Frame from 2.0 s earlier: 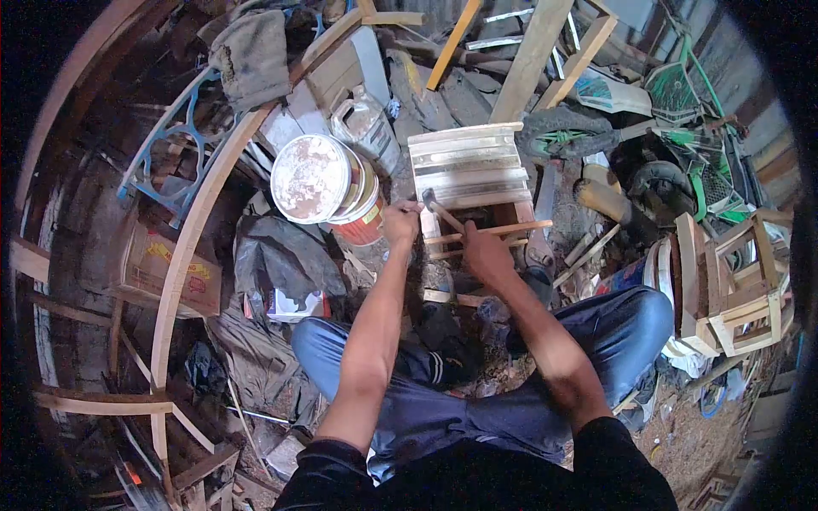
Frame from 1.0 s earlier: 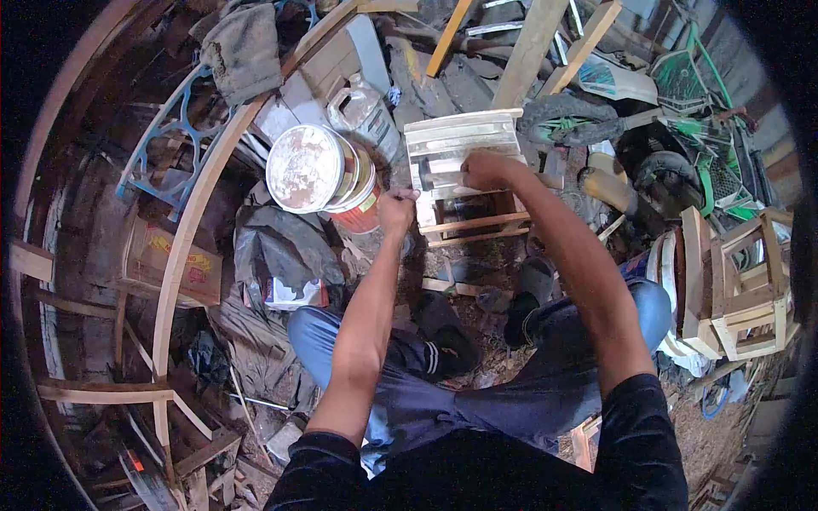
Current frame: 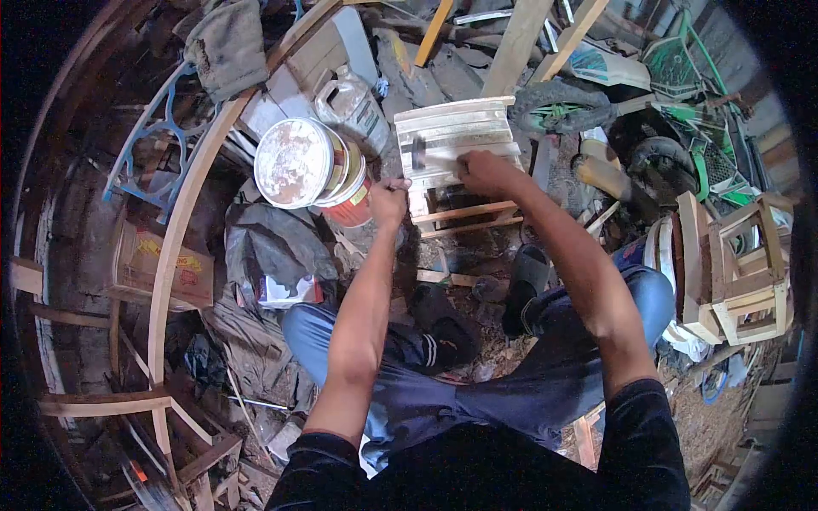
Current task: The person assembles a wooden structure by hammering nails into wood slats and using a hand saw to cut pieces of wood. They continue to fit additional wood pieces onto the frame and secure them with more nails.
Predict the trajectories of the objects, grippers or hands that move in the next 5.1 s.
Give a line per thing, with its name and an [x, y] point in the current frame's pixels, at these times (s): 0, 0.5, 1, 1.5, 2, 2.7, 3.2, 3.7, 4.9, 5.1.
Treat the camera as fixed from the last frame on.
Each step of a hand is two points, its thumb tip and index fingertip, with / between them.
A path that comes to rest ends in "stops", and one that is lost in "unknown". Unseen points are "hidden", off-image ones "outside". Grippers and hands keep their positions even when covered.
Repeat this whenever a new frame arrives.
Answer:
wooden-handled hammer: [440, 161] [456, 159] [460, 197] [440, 192] [438, 198] [446, 195] [443, 162] [444, 199] [426, 181] [438, 182]
right hand: [461, 170]/[462, 167] [461, 183]/[470, 175] [462, 218]/[474, 221] [447, 216]/[457, 217] [447, 218]/[456, 218] [455, 215]/[465, 213] [445, 194]/[453, 195] [452, 220]/[461, 219] [446, 205]/[452, 198] [446, 209]/[452, 201]

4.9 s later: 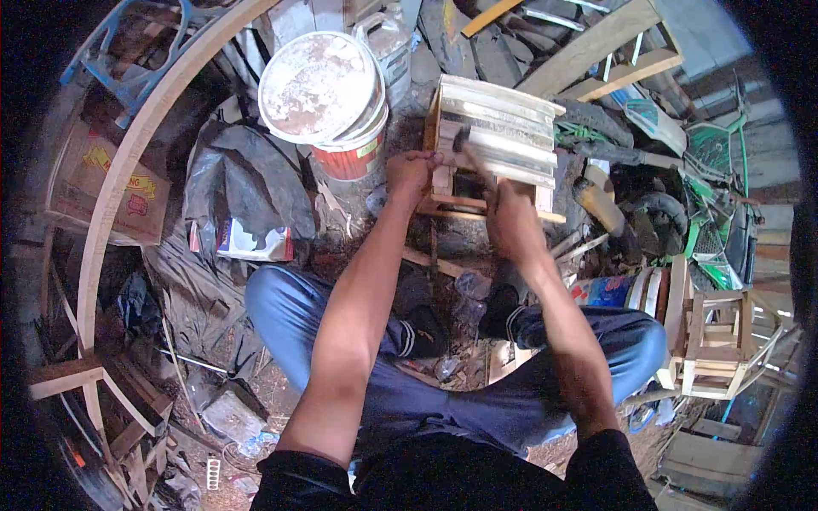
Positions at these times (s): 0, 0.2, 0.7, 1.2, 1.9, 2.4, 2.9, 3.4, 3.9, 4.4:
wooden-handled hammer: [478, 164] [482, 167] [489, 169] [550, 174] [570, 185] [546, 156] [398, 205] [403, 189] [398, 183] [432, 156]
left hand: [438, 161]/[429, 160] [442, 158]/[434, 158] [440, 162]/[430, 161] [454, 163]/[445, 149] [445, 169]/[437, 160] [404, 170]/[406, 164] [372, 216]/[372, 211] [381, 206]/[386, 200] [380, 189]/[381, 187] [385, 169]/[385, 166]
right hand: [494, 199]/[498, 191] [483, 199]/[488, 192] [490, 203]/[498, 202] [548, 202]/[553, 206] [550, 200]/[556, 199] [528, 183]/[534, 184] [397, 227]/[402, 224] [395, 212]/[403, 203] [388, 207]/[396, 201] [422, 177]/[430, 171]

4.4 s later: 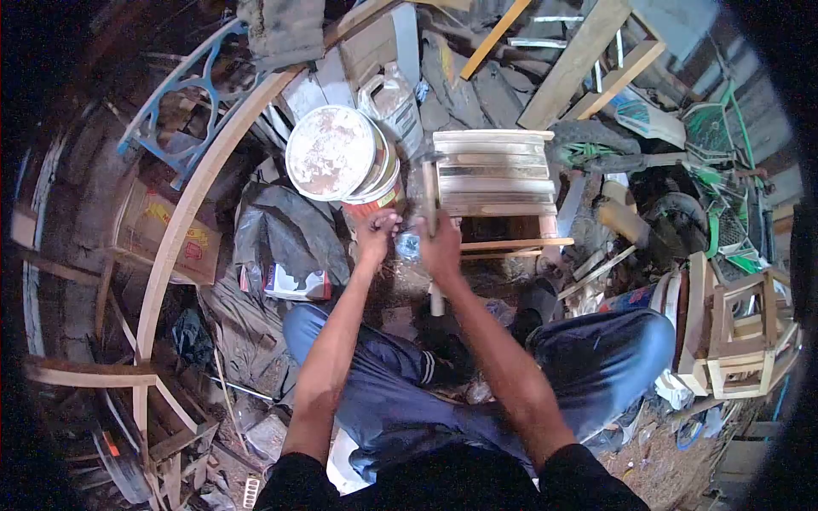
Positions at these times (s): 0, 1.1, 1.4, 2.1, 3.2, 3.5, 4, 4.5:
wooden-handled hammer: [431, 201] [493, 231] [494, 223] [495, 227] [500, 224] [498, 224] [490, 226] [484, 226]
left hand: [396, 216]/[396, 213] [455, 210]/[450, 208] [455, 211]/[450, 208] [462, 215]/[457, 211] [460, 214]/[455, 209] [460, 215]/[458, 211] [457, 212]/[457, 209] [446, 213]/[443, 211]
right hand: [423, 219]/[431, 213] [492, 258]/[497, 246] [495, 251]/[500, 247] [500, 255]/[506, 252] [502, 248]/[509, 247] [501, 250]/[509, 247] [495, 257]/[503, 247] [492, 258]/[500, 247]

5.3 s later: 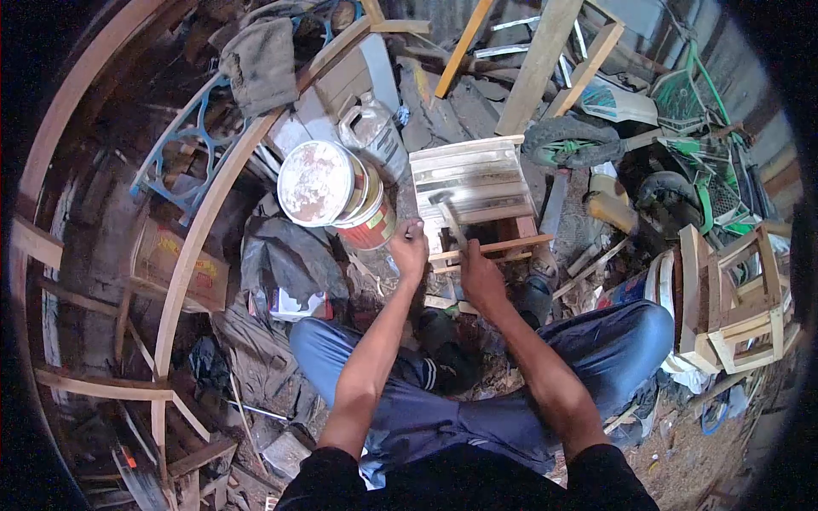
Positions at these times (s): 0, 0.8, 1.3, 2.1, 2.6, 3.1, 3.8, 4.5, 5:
wooden-handled hammer: [454, 226] [454, 230] [444, 233] [449, 226] [443, 222] [452, 234] [458, 230] [445, 236] [438, 240]

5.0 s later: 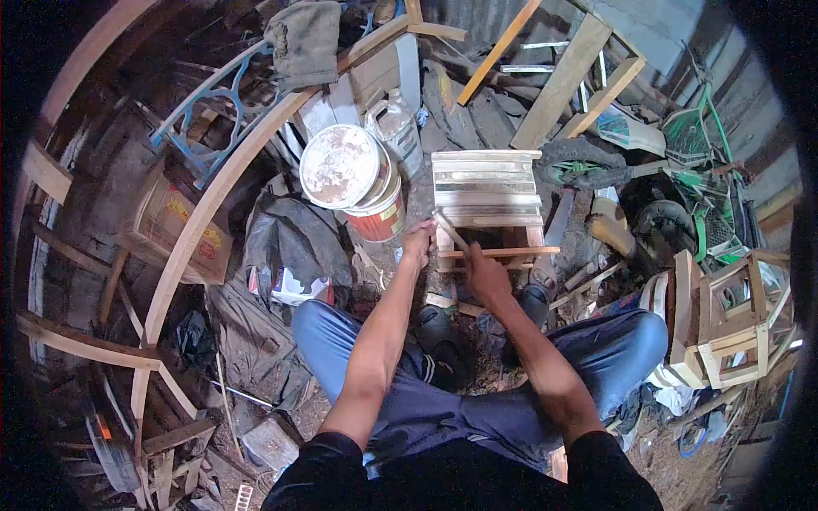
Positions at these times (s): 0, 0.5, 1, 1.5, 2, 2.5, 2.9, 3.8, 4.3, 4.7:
wooden-handled hammer: [455, 236] [513, 223] [516, 239] [557, 172] [594, 207] [550, 273] [548, 262] stops
slatted wooden box frame: [488, 207] [488, 207] [497, 203] [499, 176] [517, 198] stops
left hand: [435, 223]/[435, 222] [421, 227]/[426, 227] [464, 158]/[453, 141] [461, 174]/[427, 185] [519, 213]/[519, 187] [522, 242]/[531, 204] [522, 248]/[534, 213] stops
right hand: [469, 259]/[477, 254] [503, 237]/[511, 240] [496, 247]/[505, 249] [545, 180]/[557, 175] [578, 216]/[584, 221] [542, 285]/[552, 285] stops

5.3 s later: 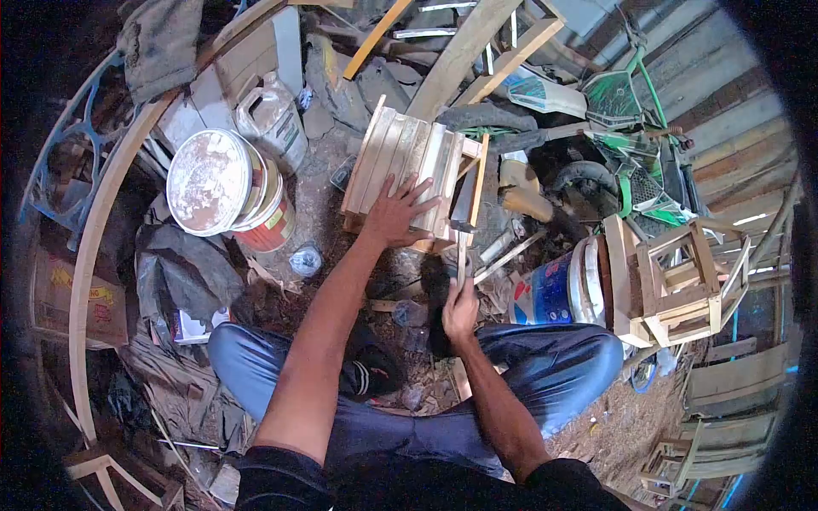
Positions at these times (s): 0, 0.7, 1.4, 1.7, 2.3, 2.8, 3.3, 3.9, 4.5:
wooden-handled hammer: [461, 262] [459, 266] [460, 260] [464, 261] [469, 244] [466, 245] [474, 237] [470, 241] [467, 247]
right hand: [456, 281]/[463, 285] [452, 282]/[461, 285] [453, 277]/[460, 282] [455, 276]/[462, 282] [464, 264]/[468, 264] [464, 265]/[470, 260] [470, 259]/[476, 262] [466, 264]/[473, 258] [464, 266]/[468, 268]

